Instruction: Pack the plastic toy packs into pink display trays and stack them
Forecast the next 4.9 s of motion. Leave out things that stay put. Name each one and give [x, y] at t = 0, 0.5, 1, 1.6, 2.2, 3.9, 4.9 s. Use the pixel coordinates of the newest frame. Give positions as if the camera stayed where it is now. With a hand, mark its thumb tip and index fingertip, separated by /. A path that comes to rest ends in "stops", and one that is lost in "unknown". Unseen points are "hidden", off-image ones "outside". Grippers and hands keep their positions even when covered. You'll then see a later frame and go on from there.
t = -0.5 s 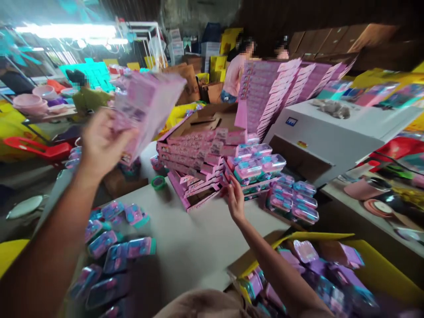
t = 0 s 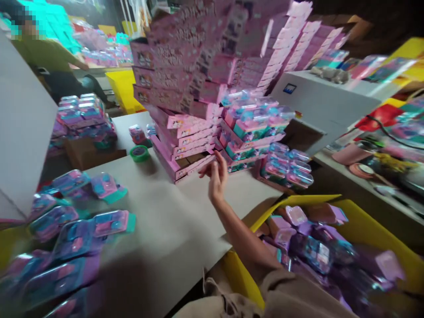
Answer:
pink display tray: [86, 100] [122, 317] [191, 259] [189, 251] [186, 274] hidden [184, 246]
right hand: [214, 161]/[213, 148] [234, 208]/[217, 196] [201, 234]/[202, 226] unknown

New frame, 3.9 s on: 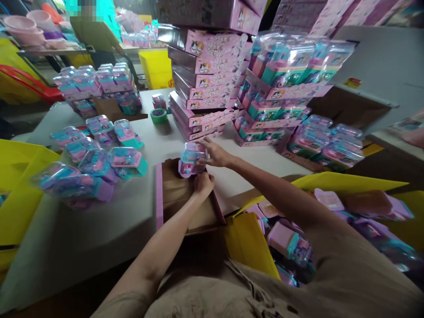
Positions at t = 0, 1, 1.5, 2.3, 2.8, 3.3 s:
purple plastic toy pack: [192, 159] [194, 162] [184, 169] stops
purple plastic toy pack: [85, 188] [85, 188] [85, 188] [144, 157] [163, 168] [158, 170]
right hand: [195, 162]/[192, 143] [209, 176]/[207, 169] [185, 177]/[187, 179] [145, 163]/[148, 137] [169, 168]/[159, 152] [167, 173]/[150, 159]

